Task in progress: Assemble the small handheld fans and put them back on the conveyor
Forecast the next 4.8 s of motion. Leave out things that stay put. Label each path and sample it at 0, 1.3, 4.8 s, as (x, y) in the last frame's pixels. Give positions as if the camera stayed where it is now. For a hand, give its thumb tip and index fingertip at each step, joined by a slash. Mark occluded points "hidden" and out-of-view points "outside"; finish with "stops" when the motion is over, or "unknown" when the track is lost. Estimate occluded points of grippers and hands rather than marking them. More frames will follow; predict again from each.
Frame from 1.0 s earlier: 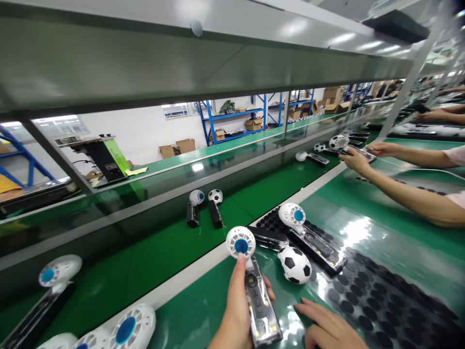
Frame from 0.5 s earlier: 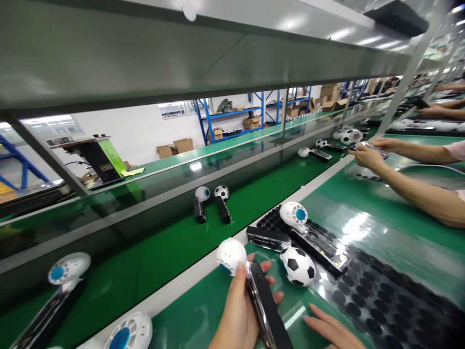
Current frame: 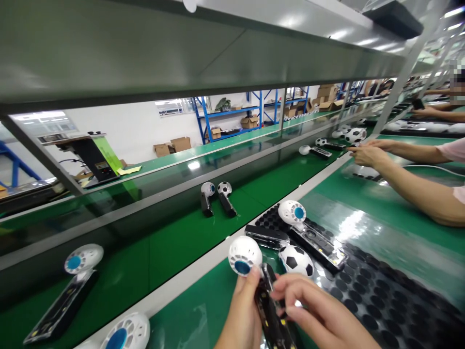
white handheld fan with black handle: (262, 289) (258, 284) (202, 214)
white handheld fan with black handle: (68, 291) (68, 291) (243, 287)
left hand: (255, 262)/(263, 264) (250, 261)/(253, 251) (233, 281)/(245, 276)

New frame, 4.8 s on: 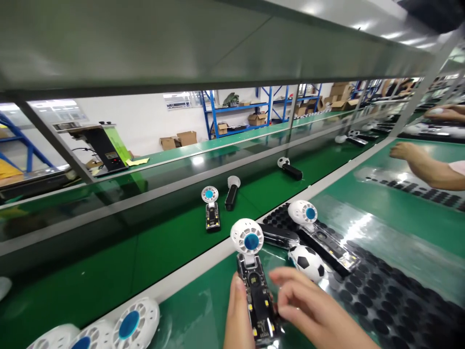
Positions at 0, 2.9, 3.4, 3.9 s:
white handheld fan with black handle: (255, 281) (178, 218) stops
white handheld fan with black handle: hidden (254, 207) (262, 273) (262, 276)
left hand: (241, 274)/(252, 271) (257, 211)/(256, 214) (247, 266)/(265, 277) (249, 266)/(255, 264)

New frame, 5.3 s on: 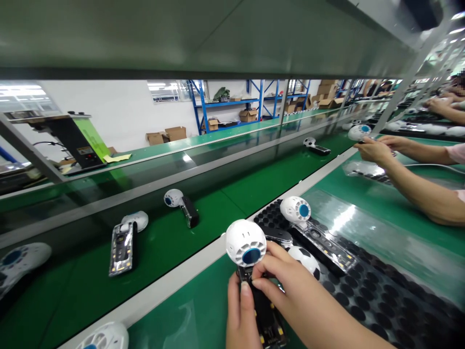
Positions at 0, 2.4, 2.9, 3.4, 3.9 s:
white handheld fan with black handle: (256, 284) (201, 205) stops
white handheld fan with black handle: (125, 242) (267, 309) (270, 305) (268, 299) (268, 297)
left hand: (244, 277)/(242, 270) (247, 280)/(247, 273) (251, 284)/(248, 275) stops

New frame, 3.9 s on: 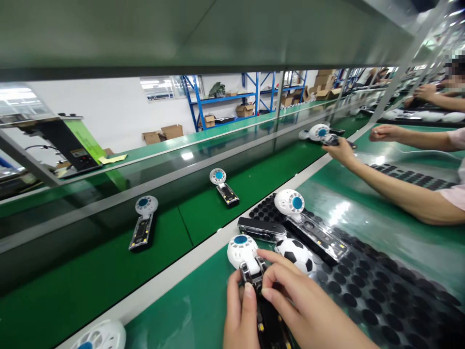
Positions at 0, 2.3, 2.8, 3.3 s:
white handheld fan with black handle: (258, 289) (152, 217) stops
white handheld fan with black handle: (143, 225) (194, 194) (250, 259) (265, 283)
left hand: (245, 278)/(244, 271) (202, 196)/(197, 196) (250, 254)/(253, 262) (248, 276)/(248, 262)

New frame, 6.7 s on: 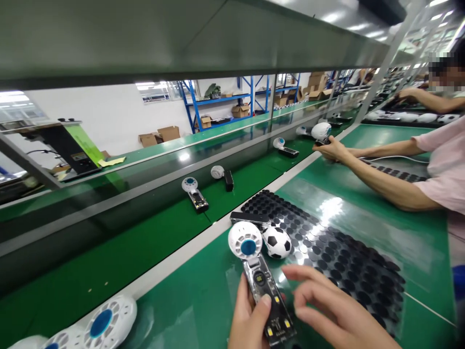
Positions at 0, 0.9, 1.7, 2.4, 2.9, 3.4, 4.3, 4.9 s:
white handheld fan with black handle: (260, 283) (265, 281) (213, 257) (162, 234) stops
soccer-ball patterned handheld fan: (266, 232) (266, 232) (267, 237) (281, 267) (249, 271) (252, 273) (252, 268) (249, 265)
left hand: (268, 293)/(251, 270) (272, 305)/(259, 268) unknown

